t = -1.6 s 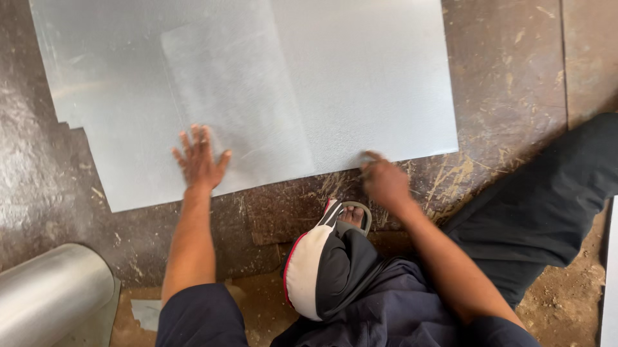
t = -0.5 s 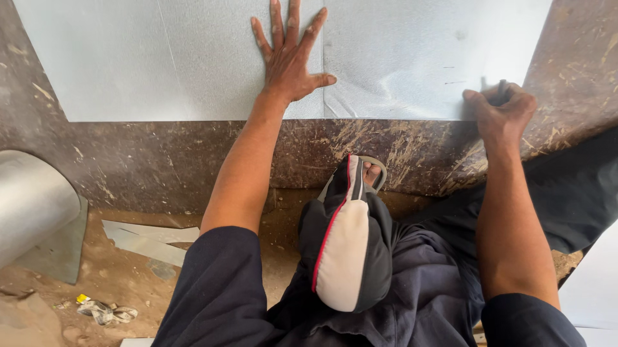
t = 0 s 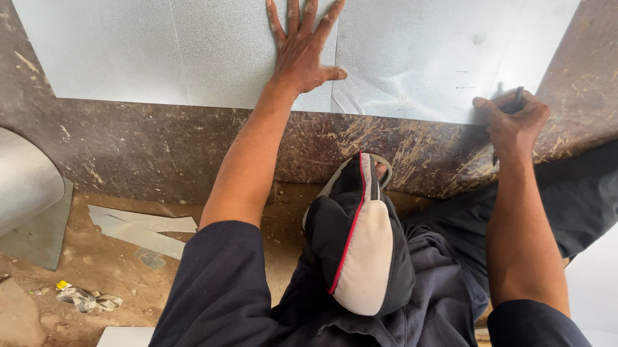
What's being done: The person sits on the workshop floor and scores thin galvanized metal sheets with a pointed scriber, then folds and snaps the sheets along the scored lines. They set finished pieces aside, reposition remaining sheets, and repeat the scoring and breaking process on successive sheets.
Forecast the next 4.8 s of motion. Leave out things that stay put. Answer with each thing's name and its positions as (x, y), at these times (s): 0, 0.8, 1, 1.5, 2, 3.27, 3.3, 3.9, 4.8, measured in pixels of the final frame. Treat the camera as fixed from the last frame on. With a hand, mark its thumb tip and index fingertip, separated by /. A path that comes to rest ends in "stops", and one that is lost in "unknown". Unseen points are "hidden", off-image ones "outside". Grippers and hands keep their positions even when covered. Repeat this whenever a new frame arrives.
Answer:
pointed metal scriber: (515, 104) (516, 102) (512, 97) (511, 99) (514, 105) (479, 94) (483, 94) outside (518, 107)
small galvanized template sheet: (425, 50) outside outside outside (429, 40) outside outside outside outside
left hand: (349, 76)/outside (345, 77)/outside (347, 74)/outside (348, 75)/outside (349, 78)/(347, 6) (470, 52)/outside (471, 52)/outside (473, 56)/outside (473, 57)/outside
right hand: (483, 100)/(491, 104) (484, 97)/(492, 102) (485, 96)/(492, 102) (486, 96)/(492, 102) (491, 97)/(495, 103) (464, 94)/(473, 105) (467, 92)/(476, 107) outside (512, 97)/(501, 114)

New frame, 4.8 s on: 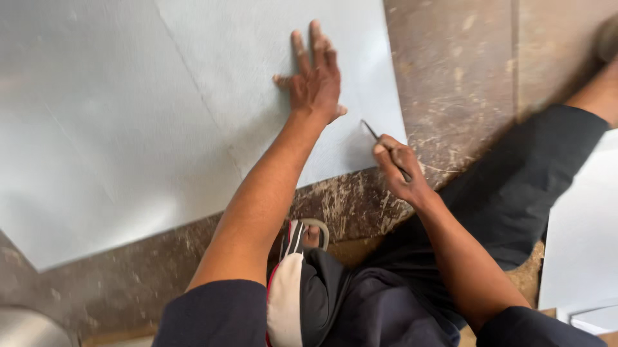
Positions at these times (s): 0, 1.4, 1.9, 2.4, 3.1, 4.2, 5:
pointed metal scriber: (385, 149) (407, 144) (404, 140) (407, 139) (407, 146) (406, 137) (401, 140)
small galvanized template sheet: (270, 67) (307, 127) (283, 70) (281, 73) (303, 126) (282, 71) (304, 122)
left hand: (348, 112)/(326, 35) (265, 166)/(231, 132) (262, 167)/(232, 127) (263, 166)/(232, 127) (266, 166)/(231, 133) (263, 166)/(233, 126) (264, 167)/(228, 132)
right hand: (374, 145)/(377, 158) (385, 148)/(391, 146) (382, 142)/(392, 147) (383, 139)/(394, 143) (384, 144)/(392, 146) (382, 139)/(393, 143) (384, 142)/(389, 147)

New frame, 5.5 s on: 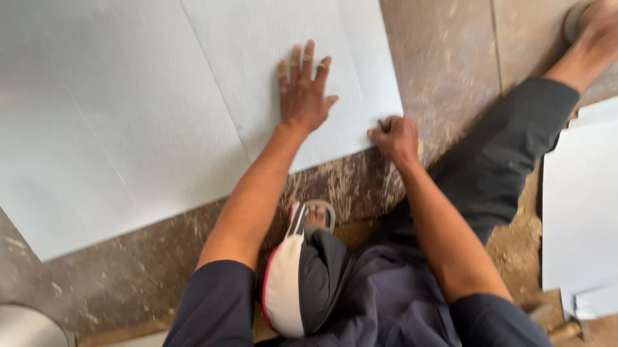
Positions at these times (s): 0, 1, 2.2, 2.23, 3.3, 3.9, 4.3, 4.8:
pointed metal scriber: (383, 126) outside (378, 132) (378, 132) (399, 180) (412, 113) (407, 114) (373, 48)
large scored galvanized sheets: (164, 101) (164, 101) (164, 101) (164, 101) (164, 101) (139, 80) (151, 85) (96, 8)
left hand: (334, 100)/(323, 57) (346, 99)/(327, 26) (345, 103)/(328, 44) (347, 106)/(330, 52) (364, 140)/(342, 80) (250, 158)/(210, 137) (228, 142)/(195, 122) (181, 60)/(140, 32)
right hand: (371, 131)/(382, 130) outside (370, 127)/(374, 144) (370, 127)/(374, 144) (382, 164)/(384, 179) (398, 102)/(401, 104) (390, 111)/(394, 118) (348, 21)/(354, 38)

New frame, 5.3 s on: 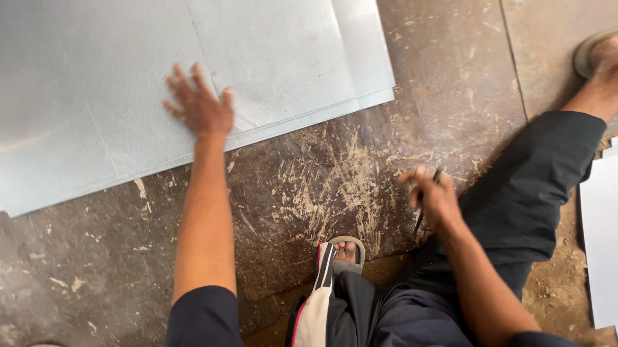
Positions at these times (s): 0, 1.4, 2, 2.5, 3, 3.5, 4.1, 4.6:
pointed metal scriber: (427, 200) outside outside (614, 302) (557, 249) (581, 224) (399, 150) (370, 188)
small galvanized template sheet: (275, 53) (304, 163) (303, 170) outside stops
large scored galvanized sheets: (150, 72) (518, 154) stops
large plain galvanized sheet: (602, 241) outside outside outside outside outside (377, 75) (353, 74)
left hand: (236, 88)/(198, 55) (317, 192)/(318, 171) (309, 178)/(308, 161) outside outside outside (249, 154)/(252, 151) (248, 195)/(220, 190)
right hand: (421, 166)/(405, 179) outside/(612, 331) outside unknown

